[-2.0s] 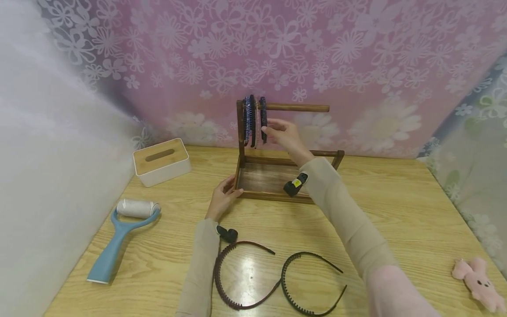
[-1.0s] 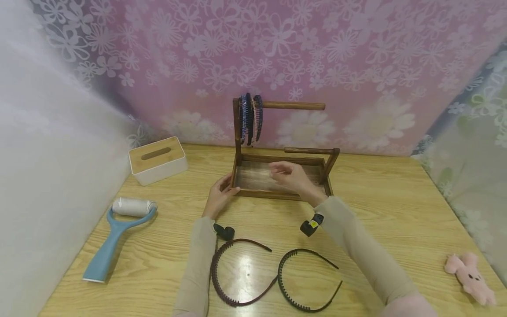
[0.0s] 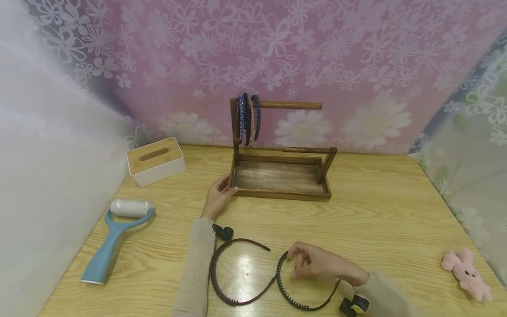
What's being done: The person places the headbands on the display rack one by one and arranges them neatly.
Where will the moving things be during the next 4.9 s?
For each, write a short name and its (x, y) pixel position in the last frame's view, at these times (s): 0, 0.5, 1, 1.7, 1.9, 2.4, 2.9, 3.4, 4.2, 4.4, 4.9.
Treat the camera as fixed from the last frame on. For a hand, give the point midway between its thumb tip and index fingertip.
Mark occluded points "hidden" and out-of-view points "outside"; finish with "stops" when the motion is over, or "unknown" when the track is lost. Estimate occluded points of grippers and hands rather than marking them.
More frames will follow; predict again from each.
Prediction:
black toothed headband: (306, 278) (306, 278) (303, 273) (299, 247) (303, 236) (320, 228) (332, 205) (353, 159) (331, 118) (324, 114) (286, 115)
right hand: (295, 265) (300, 306) (302, 303) (306, 267) (312, 253) (329, 229) (342, 204) (361, 158) (342, 121) (331, 116) (294, 117)

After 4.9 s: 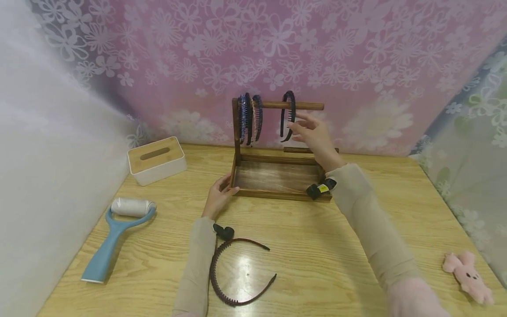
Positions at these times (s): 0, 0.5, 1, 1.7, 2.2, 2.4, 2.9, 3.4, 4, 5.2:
black toothed headband: (288, 115) (267, 116) (265, 117) stops
dark red toothed headband: (241, 272) (241, 272) (241, 272) (241, 272) (241, 272) (241, 272) (241, 272) (242, 276) (259, 252) (349, 164)
right hand: (297, 118) (274, 119) (271, 124) (268, 160) (257, 205) (250, 229) (237, 297) (243, 305) (266, 270) (361, 170)

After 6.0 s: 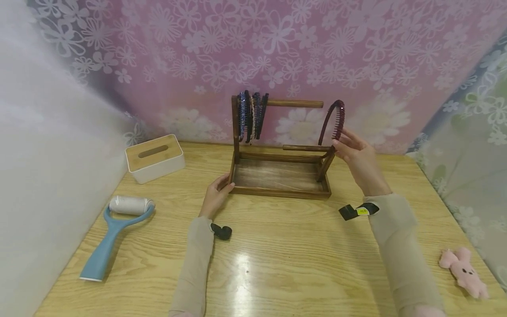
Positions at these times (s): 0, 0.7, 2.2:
dark red toothed headband: (333, 128) (296, 122) (268, 117)
right hand: (341, 133) (302, 126) (281, 156)

